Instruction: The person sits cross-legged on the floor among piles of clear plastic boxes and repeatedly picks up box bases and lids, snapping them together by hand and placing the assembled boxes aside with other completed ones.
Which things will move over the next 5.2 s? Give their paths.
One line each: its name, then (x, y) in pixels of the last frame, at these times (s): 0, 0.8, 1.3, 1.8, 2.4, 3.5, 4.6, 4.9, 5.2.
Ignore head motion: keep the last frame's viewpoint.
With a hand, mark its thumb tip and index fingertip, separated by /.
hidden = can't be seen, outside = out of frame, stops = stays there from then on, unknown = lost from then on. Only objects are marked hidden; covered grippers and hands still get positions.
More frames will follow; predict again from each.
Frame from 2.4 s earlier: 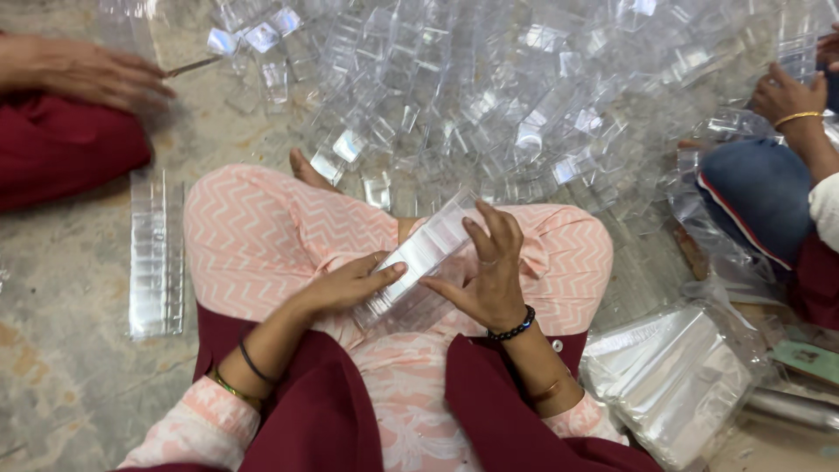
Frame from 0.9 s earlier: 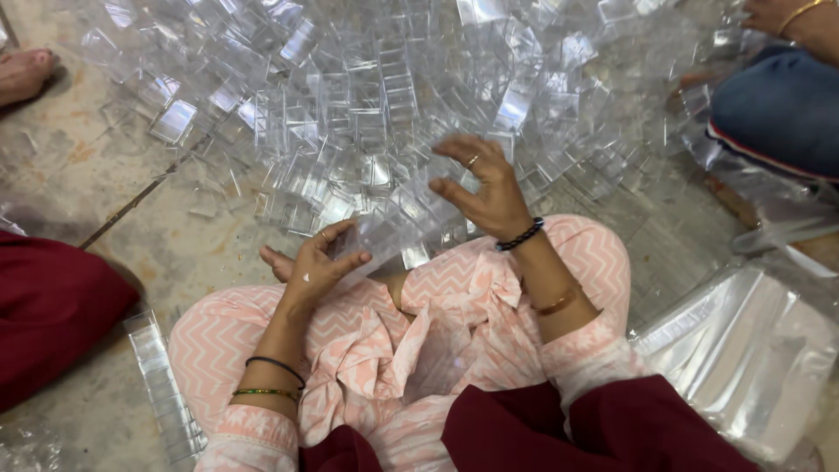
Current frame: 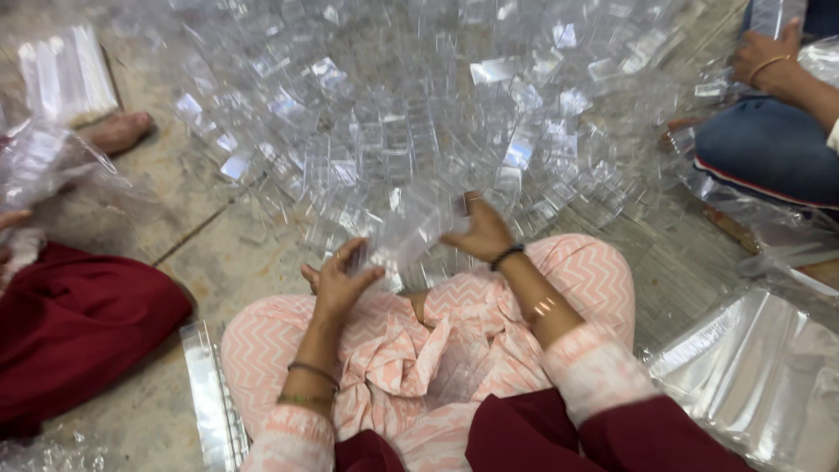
long stack of clear plastic boxes: (413, 226) (415, 298) (433, 335) (427, 336) (433, 343) (426, 335) (405, 366) stops
left hand: (382, 271)/(361, 241) (384, 335)/(397, 314) (382, 346)/(432, 348) (387, 342)/(439, 363) (373, 367)/(388, 397) (401, 371)/(400, 362) (425, 292)/(421, 288) (423, 296)/(422, 292) (427, 300)/(425, 295)
right hand: (441, 234)/(456, 197) (473, 272)/(456, 237) (486, 240)/(477, 229) (480, 239)/(463, 227) (477, 249)/(480, 237) (440, 265)/(444, 228) (438, 295)/(445, 263) (436, 292)/(443, 261) (448, 274)/(456, 244)

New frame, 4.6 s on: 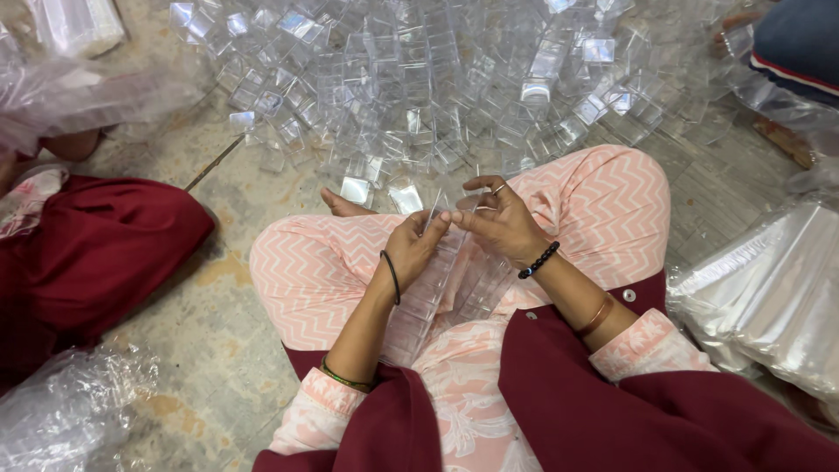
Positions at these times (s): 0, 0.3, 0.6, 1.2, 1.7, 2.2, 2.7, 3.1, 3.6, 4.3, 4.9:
long stack of clear plastic boxes: (426, 288) (421, 286) (420, 287) (407, 295) (428, 299) (436, 303) (416, 300) (401, 306) (372, 297) (364, 299) (394, 300)
left hand: (445, 216)/(441, 216) (443, 219)/(442, 219) (447, 224)/(445, 222) (400, 211)/(403, 214) (386, 215)/(427, 244) (397, 225)/(426, 244) (470, 212)/(427, 182) (451, 219)/(410, 187) (368, 201)/(354, 199) (340, 217)/(339, 209) (420, 252)/(401, 215)
right hand: (458, 218)/(465, 186) (456, 215)/(463, 185) (469, 195)/(476, 165) (510, 164)/(521, 153) (473, 235)/(489, 213) (486, 268)/(487, 241) (465, 217)/(468, 148) (506, 207)/(510, 159) (501, 279)/(509, 253) (460, 198)/(470, 180) (465, 156)/(457, 148)

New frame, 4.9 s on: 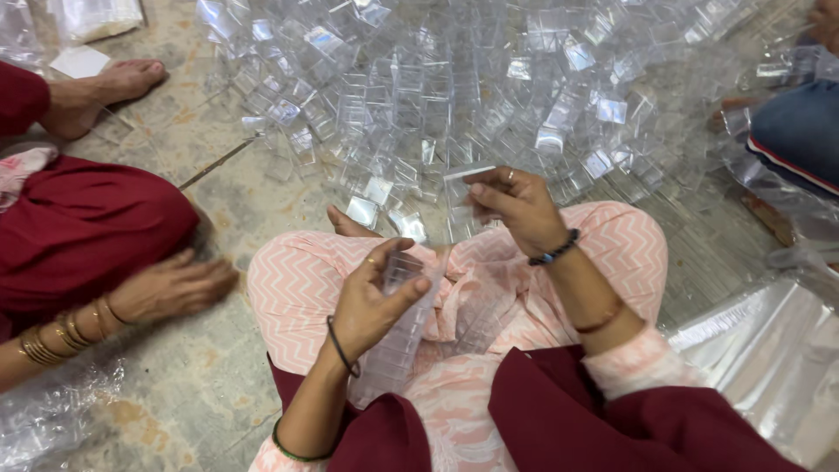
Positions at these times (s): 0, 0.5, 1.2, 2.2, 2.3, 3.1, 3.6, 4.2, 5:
long stack of clear plastic boxes: (393, 328) (417, 323) (289, 251) (226, 331) stops
stack of clear plastic boxes: hidden hidden hidden hidden hidden (477, 81) (474, 122) (477, 248) (464, 274)
small clear plastic box piece: (469, 199) (447, 252) hidden hidden hidden hidden hidden hidden hidden
left hand: (427, 283)/(409, 242) (450, 307)/(422, 250) (316, 319)/(293, 282) (274, 238)/(228, 222) (321, 179)/(286, 163) (439, 178)/(403, 159) (437, 171)/(410, 146) (452, 262)/(441, 223) (460, 307)/(435, 250)
right hand: (478, 192)/(470, 183) (461, 239)/(446, 230) (517, 172)/(493, 174) (458, 190)/(465, 169) (413, 195)/(420, 164) (465, 110)/(493, 79) (469, 128)/(503, 71) (514, 251)/(510, 218) (502, 293)/(507, 227)

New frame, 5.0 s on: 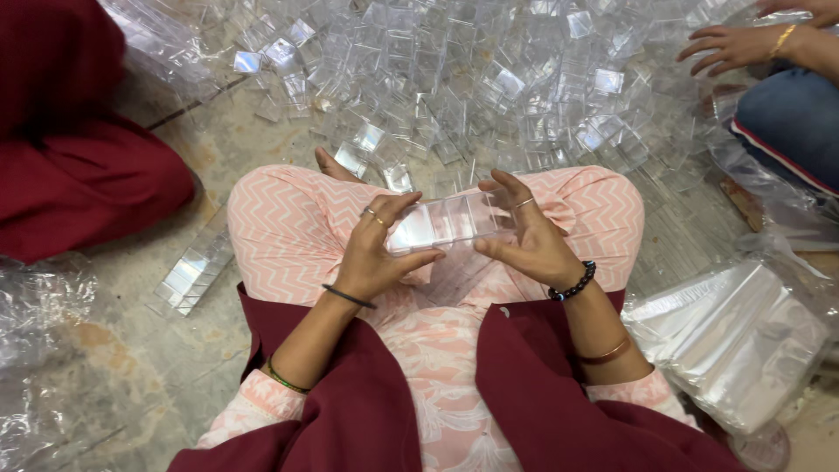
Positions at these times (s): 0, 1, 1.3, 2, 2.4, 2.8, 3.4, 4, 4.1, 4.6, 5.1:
stack of clear plastic boxes: (446, 223) (392, 291) (383, 288) (366, 280) (359, 278) (361, 277) (399, 299) (421, 278) (418, 273) (418, 249) (418, 246)
left hand: (438, 255)/(418, 196) (409, 255)/(401, 235) (390, 237)/(396, 228) (340, 222)/(395, 231) (339, 223)/(392, 232) (337, 221)/(389, 231) (360, 224)/(419, 251) (381, 265)/(419, 272) (385, 264)/(420, 265) (421, 271)/(404, 233) (419, 274)/(392, 224)
right hand: (481, 245)/(492, 181) (534, 215)/(528, 214) (499, 257)/(497, 249) (471, 246)/(489, 253) (476, 245)/(484, 245) (489, 251)/(493, 249) (456, 243)/(464, 226) (460, 242)/(453, 241) (463, 239)/(451, 233) (458, 242)/(451, 234) (451, 252)/(449, 245)

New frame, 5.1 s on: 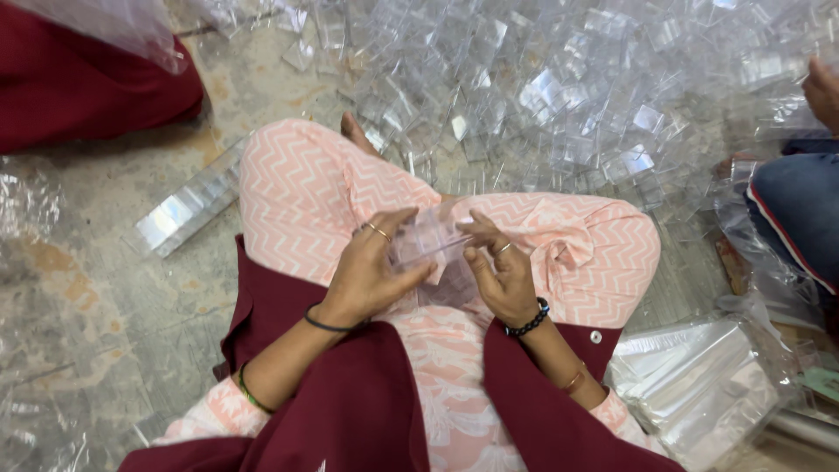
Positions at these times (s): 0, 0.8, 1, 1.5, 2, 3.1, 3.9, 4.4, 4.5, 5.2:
stack of clear plastic boxes: (433, 239) (419, 122) (421, 136) (443, 140) (445, 150) (439, 133) (452, 137) (445, 132) (448, 125) (448, 95)
left hand: (429, 268)/(412, 211) (418, 73)/(423, 79) (436, 105)/(427, 97) (457, 156)/(441, 120) (456, 146)/(444, 122) (442, 140)/(432, 105) (442, 155)/(435, 129) (436, 149)/(425, 120) (437, 140)/(424, 110) (439, 115)/(421, 88)
right hand: (464, 252)/(464, 245) (500, 135)/(509, 114) (474, 152)/(480, 119) (496, 128)/(495, 125) (506, 123)/(496, 122) (518, 115)/(544, 85) (508, 101)/(523, 100) (493, 118)/(501, 95) (523, 111)/(529, 88) (592, 116)/(630, 105)

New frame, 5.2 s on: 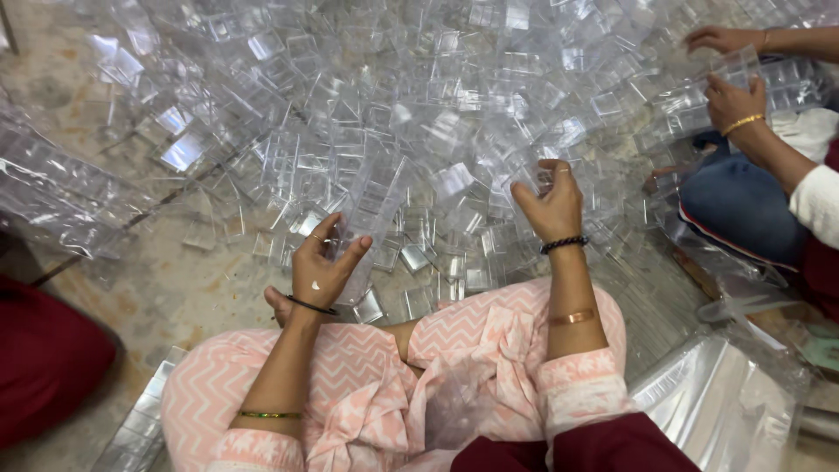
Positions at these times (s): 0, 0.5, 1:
stack of clear plastic boxes: (367, 216) (366, 288) (400, 383)
small clear plastic box: (527, 186) (529, 250) (509, 365)
left hand: (365, 241)/(339, 216) (357, 313)/(330, 259) (360, 417)/(346, 349)
right hand: (512, 186)/(543, 163) (539, 272)/(566, 230) (516, 395)/(504, 342)

